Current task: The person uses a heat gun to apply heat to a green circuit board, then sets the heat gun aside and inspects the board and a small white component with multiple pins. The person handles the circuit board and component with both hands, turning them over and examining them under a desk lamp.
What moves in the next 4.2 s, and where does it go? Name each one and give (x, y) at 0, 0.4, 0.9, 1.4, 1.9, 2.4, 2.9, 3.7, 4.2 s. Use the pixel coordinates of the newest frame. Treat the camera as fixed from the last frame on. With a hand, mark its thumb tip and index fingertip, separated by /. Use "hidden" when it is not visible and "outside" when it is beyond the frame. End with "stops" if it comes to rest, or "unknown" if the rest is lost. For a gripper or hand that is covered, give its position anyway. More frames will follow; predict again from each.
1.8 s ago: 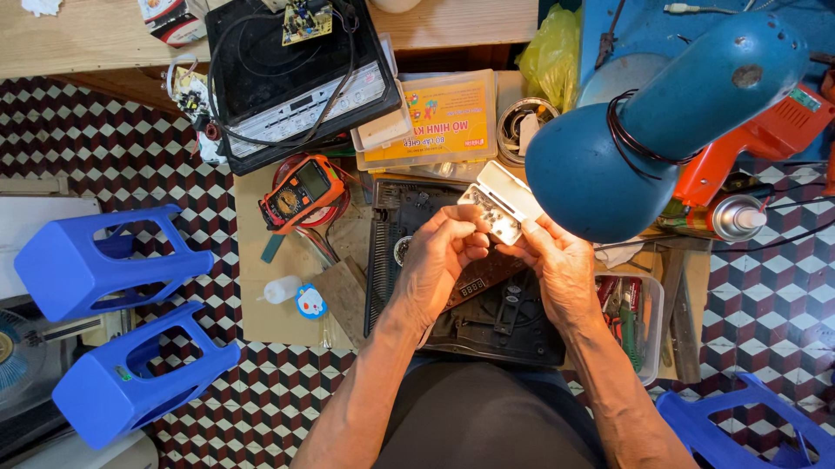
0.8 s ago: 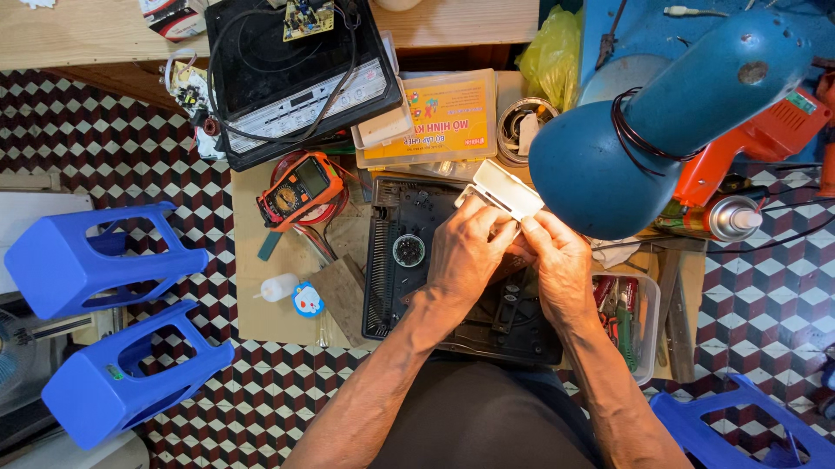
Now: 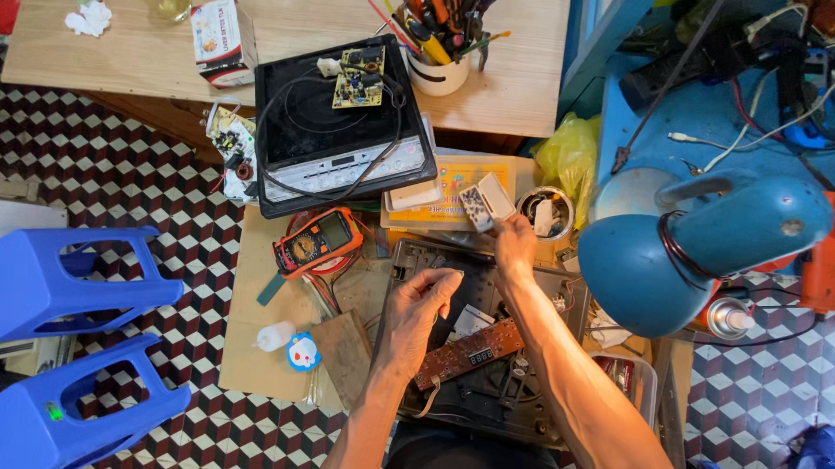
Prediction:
tiny electronic component: hidden (474, 287) (546, 333) (581, 327) (577, 308) (586, 311) (581, 305) hidden hidden
left hand: (455, 282)/(461, 284) (462, 286)/(473, 291) (532, 331)/(547, 339) (534, 310)/(561, 323) (524, 277)/(556, 274) (542, 291)/(561, 270) (559, 294)/(579, 274) (570, 310)/(597, 274) (577, 308)/(598, 274)
right hand: (500, 221)/(496, 219) (506, 258)/(503, 244) (563, 341)/(549, 329) (597, 340)/(589, 324) (591, 321)/(584, 309) (598, 319)/(594, 308) (581, 315)/(582, 304) (583, 318)/(593, 314) (583, 319)/(590, 311)

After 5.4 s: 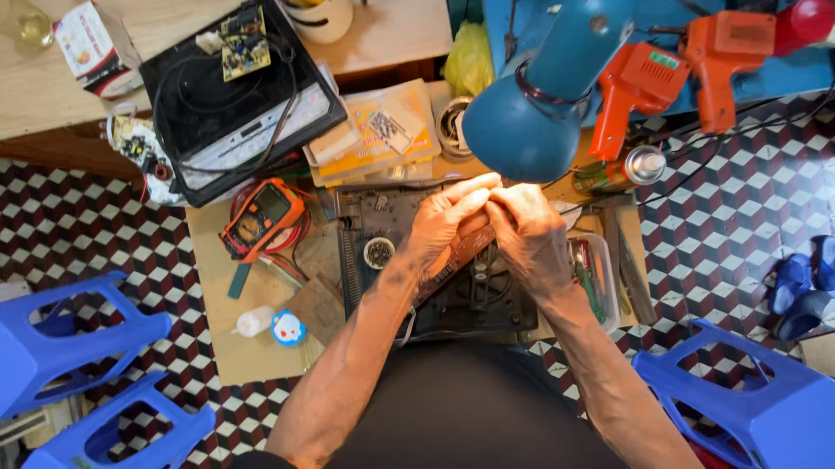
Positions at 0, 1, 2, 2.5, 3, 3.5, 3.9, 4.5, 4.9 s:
left hand: (481, 195)/(495, 180) (418, 225)/(422, 207) (423, 221)/(421, 207) (430, 215)/(428, 202) (466, 201)/(473, 194) (459, 194)/(467, 190) (444, 193)/(453, 190) (415, 202)/(423, 197) (268, 287)/(272, 279)
right hand: (489, 202)/(492, 189) (521, 286)/(517, 278) (525, 301)/(515, 297) (532, 278)/(523, 274) (524, 262)/(513, 260) (520, 258)/(511, 257) (513, 255)/(503, 254) (500, 253)/(493, 251) (423, 222)/(427, 221)

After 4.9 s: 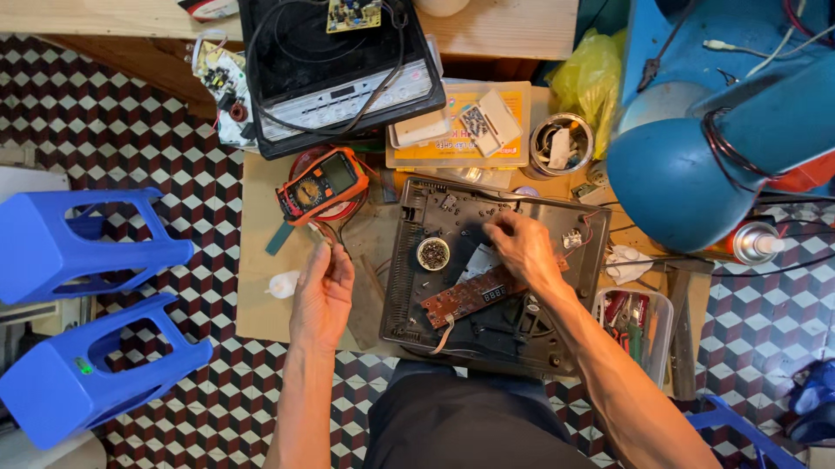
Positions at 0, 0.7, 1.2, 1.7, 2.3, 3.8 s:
orange digital multimeter: (321, 185) (321, 185) (321, 185) (348, 192) (354, 195) (347, 255)
left hand: (325, 250)/(329, 243) (418, 307)/(422, 298) (307, 288)/(319, 281) (307, 186)/(308, 190) (314, 205)/(315, 207) (359, 202)/(381, 204)
right hand: (493, 228)/(496, 228) (515, 282)/(513, 275) (382, 288)/(385, 286) (363, 208)/(368, 213) (361, 213)/(369, 216) (329, 284)/(339, 274)

